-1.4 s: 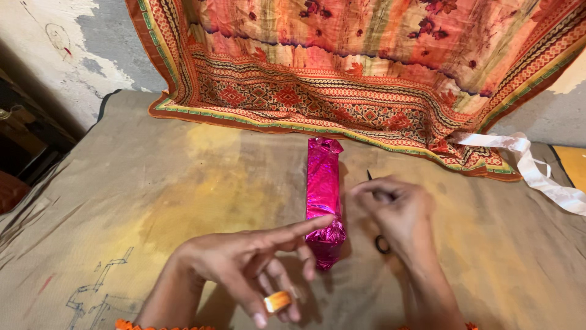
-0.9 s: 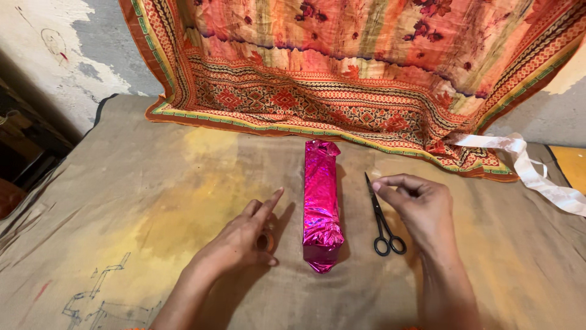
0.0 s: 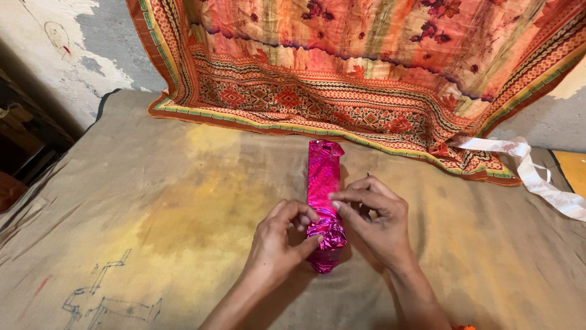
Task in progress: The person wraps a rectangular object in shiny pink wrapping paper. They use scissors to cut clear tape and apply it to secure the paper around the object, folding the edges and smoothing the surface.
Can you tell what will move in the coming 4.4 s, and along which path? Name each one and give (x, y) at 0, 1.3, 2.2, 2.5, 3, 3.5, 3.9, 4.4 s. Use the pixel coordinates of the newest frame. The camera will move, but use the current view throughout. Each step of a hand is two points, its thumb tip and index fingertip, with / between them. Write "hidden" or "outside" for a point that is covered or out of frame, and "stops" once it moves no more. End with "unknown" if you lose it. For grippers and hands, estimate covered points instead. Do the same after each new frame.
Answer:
piece of clear tape: (330, 199) (316, 217) (320, 209) (317, 223) (318, 230) (318, 222) hidden hidden
left hand: (319, 238)/(312, 219) (296, 219)/(300, 211) (301, 210)/(301, 200) (295, 240)/(294, 231) (295, 245)/(299, 236) (286, 248)/(289, 221) (313, 259)/(317, 234) (325, 258)/(319, 226)
right hand: (336, 206)/(335, 193) (330, 227)/(332, 219) (344, 219)/(341, 206) (351, 228)/(341, 217) (347, 240)/(342, 228) (363, 239)/(348, 220) (345, 257)/(330, 230) (344, 246)/(330, 219)

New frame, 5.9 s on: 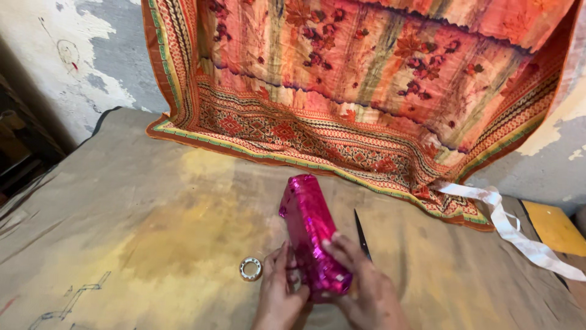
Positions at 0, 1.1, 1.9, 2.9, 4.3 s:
box wrapped in shiny pink paper: (314, 237) (304, 226) (295, 231) (298, 230) (305, 226)
left hand: (303, 285)/(288, 236) (297, 262)/(295, 255) (288, 267)/(291, 255) (278, 257)/(287, 250) (288, 266)/(293, 236)
right hand: (322, 292)/(339, 234) (306, 290)/(316, 276) (300, 287)/(315, 269) (297, 281)/(303, 279) (312, 273)/(321, 258)

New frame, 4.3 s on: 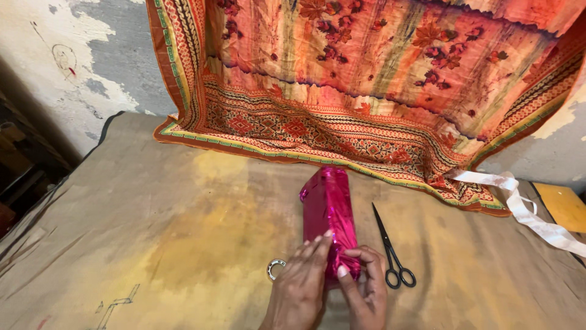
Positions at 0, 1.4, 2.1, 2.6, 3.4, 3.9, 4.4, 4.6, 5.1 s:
box wrapped in shiny pink paper: (330, 223) (314, 222) stops
small orange roll of clear tape: (277, 270) (272, 276) (293, 294) (290, 293) (292, 293) (281, 282) (268, 296) (283, 302) (295, 312)
left hand: (320, 266)/(324, 235) (276, 290)/(266, 282) (289, 313)/(286, 302) (285, 307)/(289, 293) (286, 306)/(291, 296) (269, 269)/(271, 280) (260, 280)/(256, 289) (293, 297)/(269, 301) (321, 307)/(334, 277)
right hand: (341, 270)/(348, 253) (327, 282)/(334, 264) (323, 301)/(315, 284) (327, 303)/(321, 276) (320, 315)/(320, 308) (339, 304)/(347, 305) (344, 296)/(351, 300) (354, 296)/(360, 302) (351, 271)/(359, 266)

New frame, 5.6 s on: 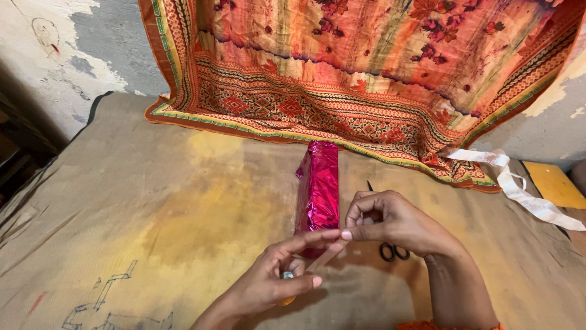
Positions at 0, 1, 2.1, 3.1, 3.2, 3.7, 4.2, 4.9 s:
black scissors: (390, 246) (388, 228) (372, 244) (376, 267) (378, 268) (361, 270) (390, 227) (372, 211)
small orange roll of clear tape: (286, 288) (296, 256) (274, 253) (271, 260) (273, 261) (276, 265) (286, 262) (299, 258)
piece of clear tape: hidden hidden hidden hidden hidden (319, 205) (326, 206) (336, 202)
left hand: (318, 286)/(333, 235) (318, 256)/(334, 204) (297, 244)/(314, 191) (292, 247)/(311, 192) (292, 249)/(312, 194) (299, 257)/(321, 201) (308, 264)/(328, 204) (321, 267)/(332, 200)
right hand: (347, 237)/(354, 235) (388, 236)/(397, 233) (387, 286)/(357, 218) (427, 302)/(382, 257) (433, 296)/(380, 258) (413, 305)/(364, 263) (399, 245)/(395, 230) (355, 237)/(355, 221)

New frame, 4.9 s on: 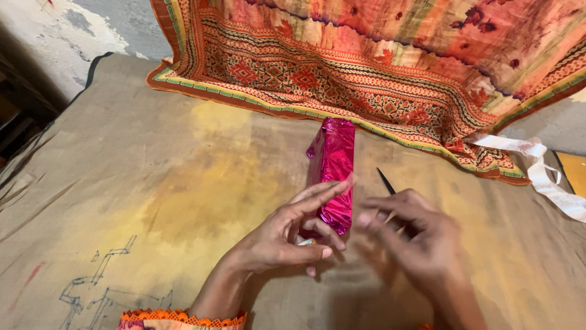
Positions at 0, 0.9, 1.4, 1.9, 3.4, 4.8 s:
small orange roll of clear tape: (307, 244) (334, 246) hidden hidden (353, 250) (353, 250)
piece of clear tape: (351, 183) (375, 217) (378, 221) hidden (417, 187) (324, 184)
left hand: (330, 254)/(346, 181) (328, 267)/(350, 184) (357, 272)/(393, 228) (350, 263)/(374, 220) (327, 242)/(327, 233) (324, 213)/(299, 158)
right hand: (368, 222)/(368, 204) (390, 216)/(387, 218) (384, 221)/(381, 213) (386, 224)/(385, 209) (431, 187)/(426, 182) (339, 194)/(333, 181)

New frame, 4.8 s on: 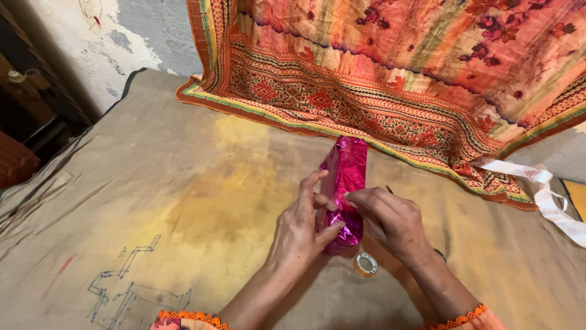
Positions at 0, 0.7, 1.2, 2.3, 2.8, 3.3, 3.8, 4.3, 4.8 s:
small orange roll of clear tape: (365, 265) (365, 265) (365, 265) (365, 265) (365, 265) (365, 265) (369, 263) (370, 294) (357, 294)
piece of clear tape: (342, 197) (342, 204) (342, 210) hidden hidden hidden hidden hidden hidden
left hand: (340, 225)/(321, 172) (338, 226)/(342, 201) (344, 224)/(333, 203) (320, 215)/(319, 216) (300, 212)/(326, 205) (355, 269)/(357, 250) (375, 285)/(370, 267) (393, 303)/(368, 289) (386, 295)/(368, 296)
right hand: (355, 208)/(351, 195) (368, 219)/(346, 205) (366, 224)/(349, 207) (362, 238)/(348, 215) (372, 240)/(354, 215) (423, 225)/(422, 210) (385, 260)/(380, 247) (394, 264)/(400, 257) (426, 274)/(431, 274)

